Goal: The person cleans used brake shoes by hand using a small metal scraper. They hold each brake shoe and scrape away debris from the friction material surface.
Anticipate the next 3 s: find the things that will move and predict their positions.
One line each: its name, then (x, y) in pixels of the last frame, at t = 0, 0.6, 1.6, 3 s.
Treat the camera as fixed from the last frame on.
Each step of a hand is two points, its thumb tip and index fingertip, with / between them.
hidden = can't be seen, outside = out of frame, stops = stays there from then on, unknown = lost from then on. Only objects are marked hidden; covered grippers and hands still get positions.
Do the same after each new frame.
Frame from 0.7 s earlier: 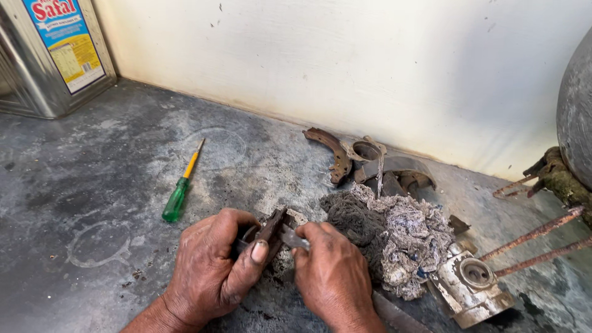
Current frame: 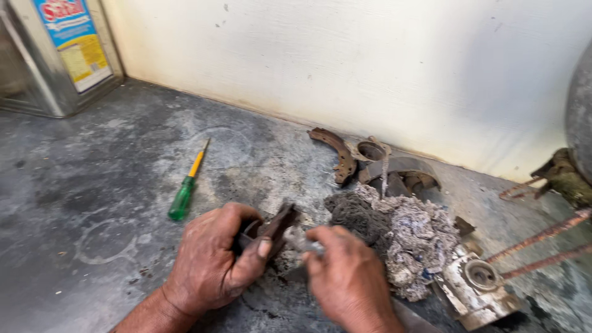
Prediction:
dark rusty brake shoe: (273, 231) (265, 207) (251, 212) hidden
flat metal scraper: (310, 245) (329, 245) (342, 283) hidden
light grey cotton waste rag: (416, 236) (416, 236) (416, 236) (315, 218)
left hand: (270, 242)/(255, 219) (275, 287)/(279, 243) (226, 205)/(212, 193) (244, 214)/(248, 212)
right hand: (308, 259)/(310, 241) (325, 255)/(326, 242) (412, 233)/(429, 204) (263, 263)/(257, 225)

